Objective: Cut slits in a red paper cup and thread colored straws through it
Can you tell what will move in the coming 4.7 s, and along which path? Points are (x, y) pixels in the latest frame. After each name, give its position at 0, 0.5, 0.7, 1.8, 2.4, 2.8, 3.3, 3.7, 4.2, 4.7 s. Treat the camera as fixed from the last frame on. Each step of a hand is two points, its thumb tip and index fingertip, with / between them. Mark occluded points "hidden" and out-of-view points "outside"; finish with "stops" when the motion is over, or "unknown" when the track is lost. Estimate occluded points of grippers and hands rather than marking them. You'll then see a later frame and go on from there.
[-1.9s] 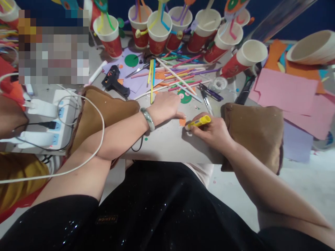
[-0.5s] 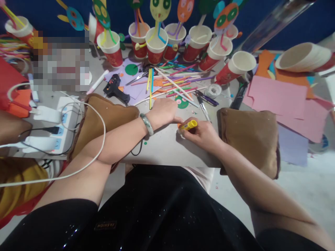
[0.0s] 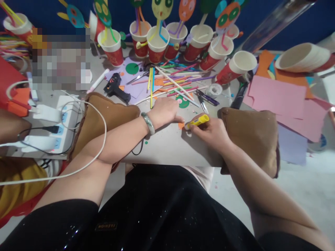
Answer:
yellow glue pen: (197, 121) (190, 124) (191, 123) hidden (191, 125) (190, 124) (225, 125) (258, 147) (266, 75) (244, 79)
left hand: (183, 121)/(173, 110) (183, 121)/(173, 109) (183, 121)/(173, 109) (183, 120)/(172, 109) (183, 120)/(171, 110) (183, 120)/(171, 110) (183, 121)/(170, 112) (183, 120)/(169, 115) stops
right hand: (188, 125)/(192, 127) (184, 128)/(185, 127) (183, 127)/(185, 126) unknown

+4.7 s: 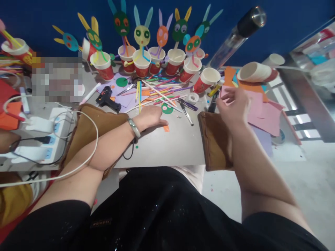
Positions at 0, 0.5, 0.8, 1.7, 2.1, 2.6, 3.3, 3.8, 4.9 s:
green paper face with pink eyes: (167, 108) (167, 108) (167, 108) (167, 110) (173, 102) (165, 89) (166, 90) (174, 101) (178, 116)
orange paper ear: (167, 128) (167, 128) (167, 128) (167, 128) (167, 128) (167, 128) (168, 128) (182, 100) (181, 107)
left hand: (167, 123)/(156, 122) (165, 117)/(157, 121) (162, 110)/(160, 111) (161, 113)/(163, 107) (166, 106)/(162, 105) (161, 90)/(156, 92) (161, 92)/(159, 93) (169, 102)/(164, 100) (183, 114)/(171, 114)

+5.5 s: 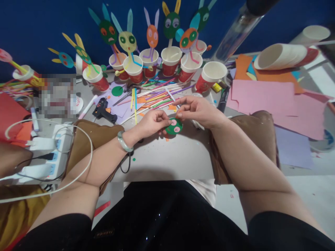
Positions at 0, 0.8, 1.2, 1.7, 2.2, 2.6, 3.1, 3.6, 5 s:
green paper face with pink eyes: (174, 126) (175, 128) (172, 132) (170, 132) (171, 121) (169, 121) (169, 124) (168, 123) (159, 113)
orange paper ear: (177, 114) (177, 115) (174, 119) (171, 120) (167, 109) (166, 108) (164, 110) (164, 111) (153, 100)
left hand: (179, 122)/(167, 122) (176, 123)/(169, 122) (173, 125)/(169, 125) (170, 126)/(169, 127) (168, 114)/(164, 116) (166, 109)/(163, 115) (168, 115)/(162, 119) (167, 115)/(162, 120) (157, 107)/(152, 109)
right hand: (174, 118)/(173, 105) (172, 122)/(171, 107) (169, 125)/(169, 109) (169, 120)/(171, 106) (169, 113)/(173, 112) (168, 114)/(174, 117) (164, 118)/(173, 119) (164, 118)/(172, 119) (166, 131)/(165, 131)

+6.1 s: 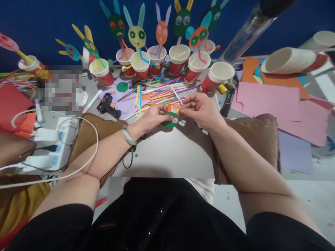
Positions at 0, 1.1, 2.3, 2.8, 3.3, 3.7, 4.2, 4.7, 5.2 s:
left hand: (176, 119)/(168, 114) (177, 121)/(170, 116) (173, 118)/(169, 120) (172, 112)/(169, 115) (172, 106)/(168, 113) (172, 109)/(167, 113) (174, 110)/(167, 115) (174, 108)/(168, 114) (171, 108)/(167, 113)
right hand: (176, 111)/(184, 103) (174, 118)/(179, 106) (181, 104)/(189, 98) (171, 116)/(174, 115) (177, 112)/(179, 113) (176, 111)/(177, 113) (176, 112)/(178, 115) (175, 112)/(179, 114) (173, 110)/(177, 113)

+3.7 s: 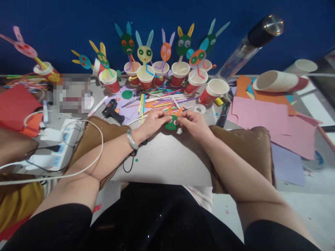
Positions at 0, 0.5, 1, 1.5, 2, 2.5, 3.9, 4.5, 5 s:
green paper face with pink eyes: (171, 123) (173, 125) (172, 124) (173, 124) (172, 125) (171, 126) (166, 141) stops
orange paper ear: (170, 111) (170, 113) (169, 112) (170, 112) (169, 113) (168, 114) (159, 135) stops
orange paper ear: (180, 112) (179, 114) (178, 112) (178, 112) (178, 113) (178, 114) (165, 131) stops
red paper cup: (214, 91) (214, 91) (214, 91) (214, 91) (214, 91) (214, 91) (212, 91) (171, 114) (159, 101)
left hand: (173, 117)/(168, 121) (175, 118)/(169, 123) (175, 116)/(169, 121) (172, 116)/(168, 120) (172, 118)/(168, 122) (172, 118)/(167, 122) (157, 102)/(155, 102) (179, 111)/(176, 108) (154, 84)/(164, 98)
right hand: (177, 120)/(178, 121) (177, 120)/(179, 123) (176, 120)/(179, 122) (174, 119)/(178, 121) (173, 119)/(178, 122) (172, 120)/(177, 123) (214, 97)/(218, 89) (182, 104)/(185, 102) (192, 122)/(195, 121)

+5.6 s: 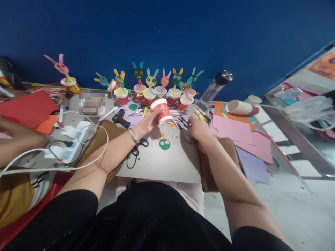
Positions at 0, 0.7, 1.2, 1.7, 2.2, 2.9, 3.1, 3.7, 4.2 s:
dark purple cutting tool: (185, 123) (181, 117) (174, 122) (165, 128) stops
left hand: (166, 106)/(163, 108) (170, 113)/(162, 102) (155, 100)/(160, 104) (159, 103)/(162, 109) (158, 103)/(162, 109) (158, 105)/(162, 110) stops
right hand: (189, 125)/(186, 121) (176, 122)/(179, 118) unknown

